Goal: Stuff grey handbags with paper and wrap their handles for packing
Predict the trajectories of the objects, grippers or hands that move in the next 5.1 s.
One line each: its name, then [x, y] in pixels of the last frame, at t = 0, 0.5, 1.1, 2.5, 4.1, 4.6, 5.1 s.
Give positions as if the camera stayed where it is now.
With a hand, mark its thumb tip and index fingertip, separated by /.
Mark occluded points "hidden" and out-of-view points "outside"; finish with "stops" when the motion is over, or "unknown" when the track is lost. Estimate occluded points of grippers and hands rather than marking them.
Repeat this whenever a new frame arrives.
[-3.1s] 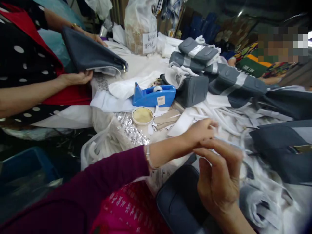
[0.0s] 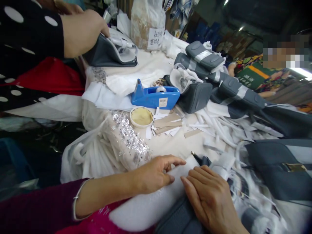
grey handbag with taped band: [193, 218] [198, 233] outside [202, 231] hidden [265, 67] [249, 72]
white foam sheet: [151, 205] [156, 198] [171, 189] hidden hidden hidden hidden
left hand: [174, 181]/[185, 164] [166, 186]/[187, 189] [166, 195]/[170, 193] [201, 219]/[201, 187] unknown
right hand: [184, 179]/[190, 197] [182, 176]/[185, 189] [180, 178]/[187, 185] [185, 170]/[183, 173] unknown

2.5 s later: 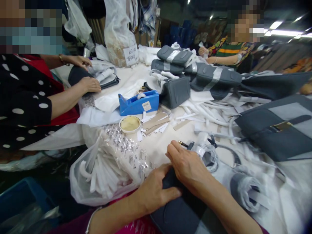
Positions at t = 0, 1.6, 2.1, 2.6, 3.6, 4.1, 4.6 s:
grey handbag with taped band: [195, 205] hidden [221, 54] [214, 59] [218, 61] stops
grey handbag with gold clasp: [279, 127] [279, 127] [279, 127] [279, 127] [269, 134] [245, 162] [202, 213]

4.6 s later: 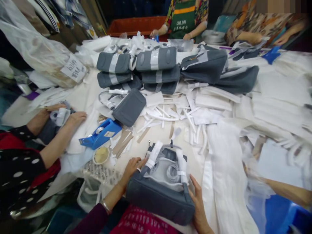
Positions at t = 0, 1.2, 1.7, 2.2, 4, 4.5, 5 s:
grey handbag with gold clasp: [161, 192] [169, 189] [157, 196] [155, 189] [159, 195] [156, 192] [157, 192]
left hand: [142, 165]/[145, 159] [129, 175]/[136, 170] [120, 195]/[129, 191] [131, 186]/[135, 183] [137, 189]/[133, 170] [137, 198]/[139, 179] [136, 197]/[139, 187]
right hand: [186, 192]/[188, 180] [189, 186]/[194, 178] [135, 197]/[140, 185] [138, 198]/[141, 189] [193, 214]/[192, 208] [174, 211]/[188, 190] [171, 212]/[178, 195]

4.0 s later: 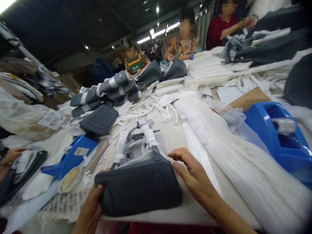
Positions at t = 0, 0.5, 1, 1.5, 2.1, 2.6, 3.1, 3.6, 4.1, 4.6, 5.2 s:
grey handbag with gold clasp: [139, 182] [127, 187] [124, 191] [128, 191] [126, 190] [131, 188] [136, 190] [138, 192] [141, 187] [137, 189] [139, 185]
left hand: [104, 182]/[105, 170] [99, 187]/[109, 172] [101, 189]/[109, 180] [99, 188]/[109, 182] [105, 184]/[110, 181] [106, 180]/[112, 180] [109, 180]/[111, 182] [135, 180]/[135, 167] [137, 178]/[137, 168] [121, 160]/[126, 158] [128, 156]/[129, 159]
right hand: [172, 166]/[167, 159] [146, 174]/[157, 143] [142, 175]/[150, 157] [148, 171]/[154, 153] [146, 171]/[152, 154] [148, 163]/[156, 161] [149, 162]/[158, 163] [146, 162]/[157, 155] [144, 145]/[150, 137] [135, 171]/[130, 168] [138, 170]/[131, 166]

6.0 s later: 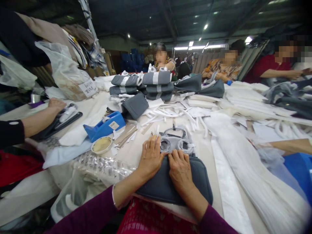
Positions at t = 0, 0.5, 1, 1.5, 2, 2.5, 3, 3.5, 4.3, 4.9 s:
grey handbag with gold clasp: [175, 174] [172, 178] [169, 169] [166, 160] [172, 174] [172, 173] [172, 174] stops
narrow white foam strip: hidden hidden hidden hidden [173, 97] [221, 164] [220, 170] [214, 167] hidden hidden
left hand: [166, 149]/[163, 135] [169, 161]/[168, 145] [178, 184]/[177, 159] [175, 166]/[178, 155] [180, 181]/[180, 155] [182, 181]/[183, 158] [183, 179]/[185, 157] [182, 180]/[184, 158] [183, 182]/[185, 161] [181, 163]/[180, 160]
right hand: [172, 159]/[168, 157] [183, 173]/[172, 162] [179, 172]/[174, 164] [167, 111]/[166, 113] [182, 111]/[180, 108] [249, 179]/[238, 173] [238, 178]/[227, 172] [207, 168]/[203, 165] [196, 167]/[197, 158] [194, 165]/[192, 152]

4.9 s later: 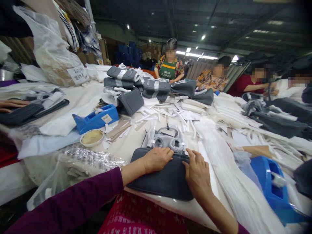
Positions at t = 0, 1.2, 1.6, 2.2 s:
grey handbag with gold clasp: [163, 172] [166, 168] [166, 166] [162, 168]
right hand: [184, 161]/[183, 150] [174, 128]/[169, 122] [159, 127]/[151, 122] unknown

